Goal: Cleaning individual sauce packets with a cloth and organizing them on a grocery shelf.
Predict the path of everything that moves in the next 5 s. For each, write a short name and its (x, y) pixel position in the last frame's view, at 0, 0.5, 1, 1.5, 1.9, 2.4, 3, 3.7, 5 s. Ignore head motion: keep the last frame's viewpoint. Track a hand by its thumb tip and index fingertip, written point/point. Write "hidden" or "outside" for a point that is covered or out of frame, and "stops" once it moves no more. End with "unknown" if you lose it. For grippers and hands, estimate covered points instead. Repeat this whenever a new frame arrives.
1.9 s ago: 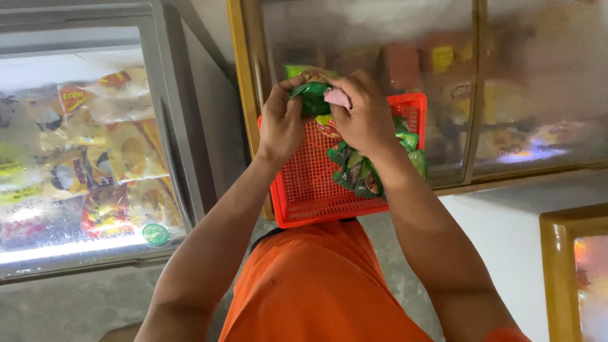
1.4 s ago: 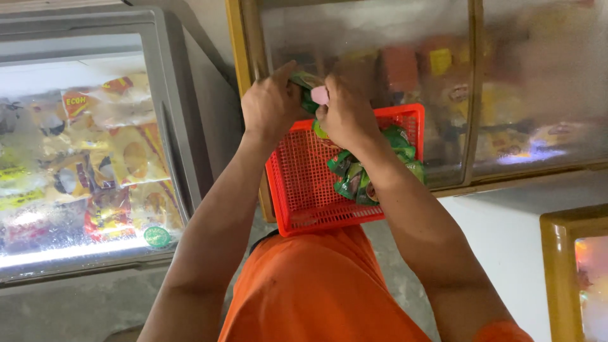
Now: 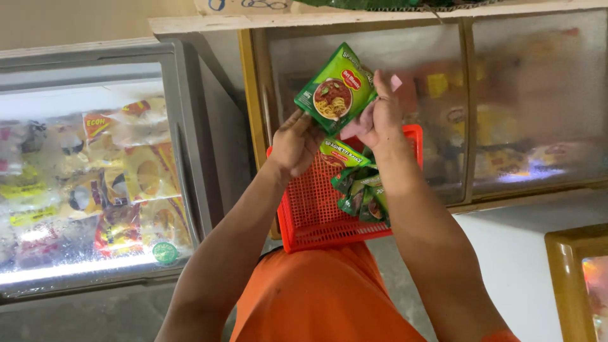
pink cloth: (361, 123) (367, 124) (371, 127) (358, 129) (352, 143) (242, 126) outside (136, 32) (267, 156)
green spaghetti sauce pouch: (336, 89) (344, 92) (344, 97) (333, 96) (315, 127) (212, 148) (13, 21) outside outside
left hand: (307, 111)/(317, 97) (335, 135)/(342, 124) (323, 130)/(331, 122) (300, 113)/(311, 104) (280, 132)/(304, 128) (225, 167)/(239, 139) (111, 63)/outside (104, 39)/outside (227, 130)/(203, 111)
right hand: (378, 74)/(362, 88) (378, 75)/(366, 74) (379, 78)/(366, 78) (374, 78)/(360, 75) (334, 96)/(332, 86) (231, 132)/(221, 117) outside outside (262, 149)/(252, 135)

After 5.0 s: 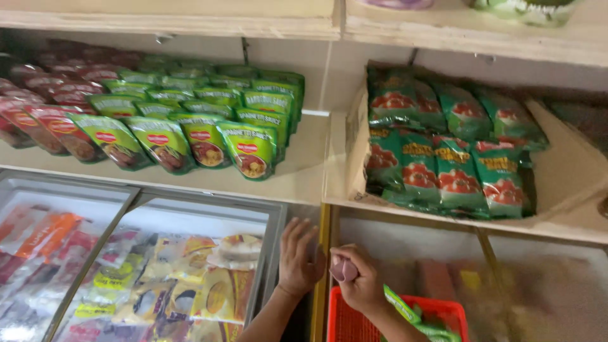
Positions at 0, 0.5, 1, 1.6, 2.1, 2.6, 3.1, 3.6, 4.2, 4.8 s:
pink cloth: (343, 269) (409, 291) (410, 277) (430, 244) (425, 241) (433, 287) (441, 308) (441, 298) (436, 292) (445, 245)
green spaghetti sauce pouch: (400, 306) (388, 294) (388, 271) (421, 263) (421, 241) (423, 238) (431, 239) (422, 240) (417, 245) (437, 272)
left hand: (316, 244)/(307, 227) (371, 326)/(363, 293) (370, 298)/(362, 268) (410, 268)/(418, 267) (398, 261)/(400, 255) (394, 238)/(398, 234) (408, 237)/(412, 231) (403, 237)/(401, 235) (406, 255)/(413, 244) (421, 287)/(435, 277)
right hand: (339, 263)/(336, 250) (401, 290)/(412, 292) (403, 274)/(403, 271) (428, 247)/(425, 236) (418, 253)/(413, 238) (430, 260)/(433, 240) (429, 261)/(428, 259) (432, 261)/(434, 244) (421, 275)/(426, 267) (452, 233)/(445, 227)

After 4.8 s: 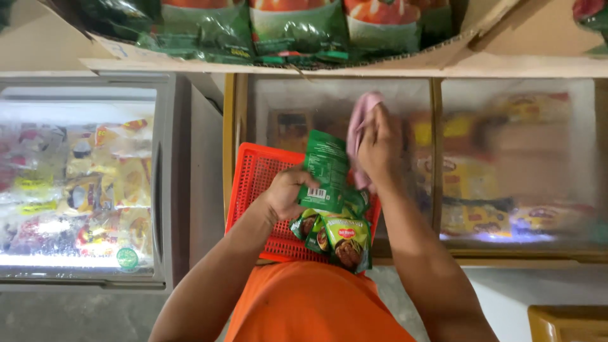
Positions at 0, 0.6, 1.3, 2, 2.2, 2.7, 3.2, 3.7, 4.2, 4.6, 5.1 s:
pink cloth: (360, 133) (323, 153) (322, 184) (264, 182) (233, 171) (169, 143) (176, 132) (173, 125) (180, 126) (176, 124) (175, 128)
green spaghetti sauce pouch: (324, 171) (297, 134) (283, 138) (174, 152) (90, 138) outside outside outside outside outside outside
left hand: (315, 185)/(337, 172) (281, 121)/(314, 127) (277, 132)/(283, 131) (234, 148)/(115, 138) (192, 129)/(13, 125) (92, 43)/outside outside outside outside outside outside
right hand: (367, 118)/(364, 111) (299, 173)/(305, 151) (326, 160)/(327, 149) (259, 154)/(258, 151) (225, 136)/(223, 132) (165, 98)/(158, 69) (184, 92)/(171, 67) (183, 91)/(172, 66) (192, 92)/(180, 65) (192, 97)/(176, 69) (186, 97)/(176, 73)

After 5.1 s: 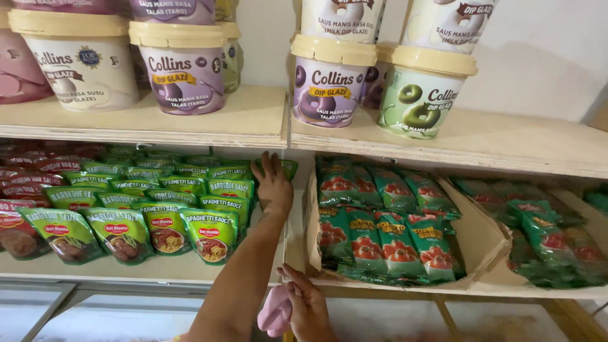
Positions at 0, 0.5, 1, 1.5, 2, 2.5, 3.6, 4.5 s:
pink cloth: (275, 310) (277, 310) (277, 313) (279, 312) outside outside (327, 318) (368, 297)
green spaghetti sauce pouch: (282, 171) (279, 173) (271, 178) (273, 180) (275, 176) hidden hidden hidden
green barbeque sauce pouch: outside outside outside outside outside outside (340, 323) outside
left hand: (283, 176)/(272, 155) (279, 180)/(272, 160) (285, 191)/(275, 177) (278, 209)/(274, 197) (305, 257)/(299, 271) outside (325, 331)/(330, 338) (350, 341)/outside
right hand: (291, 285)/(284, 268) (291, 288)/(284, 269) (288, 292)/(282, 271) (294, 292)/(286, 273) (317, 318)/(309, 314) outside (335, 336)/(331, 310) (365, 304)/(370, 301)

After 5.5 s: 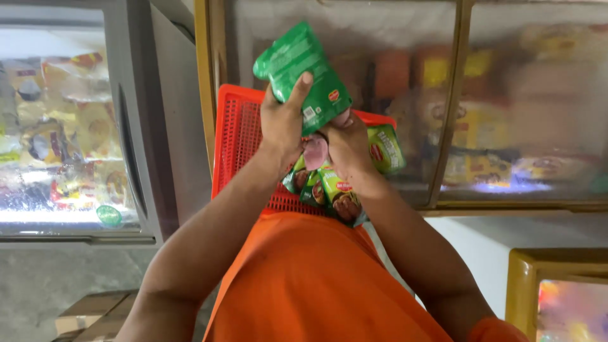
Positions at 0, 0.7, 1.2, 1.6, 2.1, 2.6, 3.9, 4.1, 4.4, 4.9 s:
pink cloth: (317, 150) (342, 103) (337, 100) (345, 112) (355, 126) (362, 101) (373, 82) (373, 80) (350, 100) (353, 116)
green barbeque sauce pouch: (302, 78) (298, 73) (305, 81) (314, 81) (311, 95) (319, 96) (319, 106) (313, 102) (309, 98) (321, 108)
left hand: (304, 80)/(298, 70) (308, 79)/(299, 68) (316, 114)/(311, 77) (312, 99)/(320, 79) (274, 84)/(299, 73) (298, 99)/(311, 84) (280, 86)/(293, 68) (280, 78)/(295, 66) (264, 73)/(282, 83) (276, 83)/(291, 91)
right hand: (315, 122)/(318, 106) (322, 110)/(327, 96) (325, 113)/(337, 102) (322, 110)/(320, 94) (356, 64)/(343, 76) (353, 69)/(332, 71) (360, 63)/(366, 92) (355, 65)/(361, 95) (331, 95)/(343, 110) (332, 89)/(324, 107)

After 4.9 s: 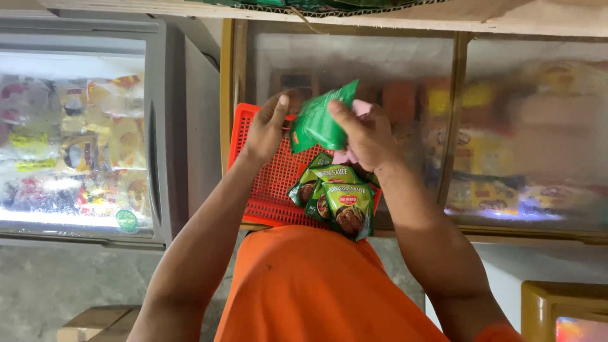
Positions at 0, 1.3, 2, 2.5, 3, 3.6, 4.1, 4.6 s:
pink cloth: (354, 128) (337, 105) outside outside outside outside outside outside
green barbeque sauce pouch: (323, 121) (287, 122) outside outside outside outside outside outside
left hand: (284, 100)/(298, 108) (266, 113)/(292, 124) outside outside outside outside outside outside
right hand: (334, 103)/(328, 120) (310, 95)/(323, 122) outside outside outside outside outside outside

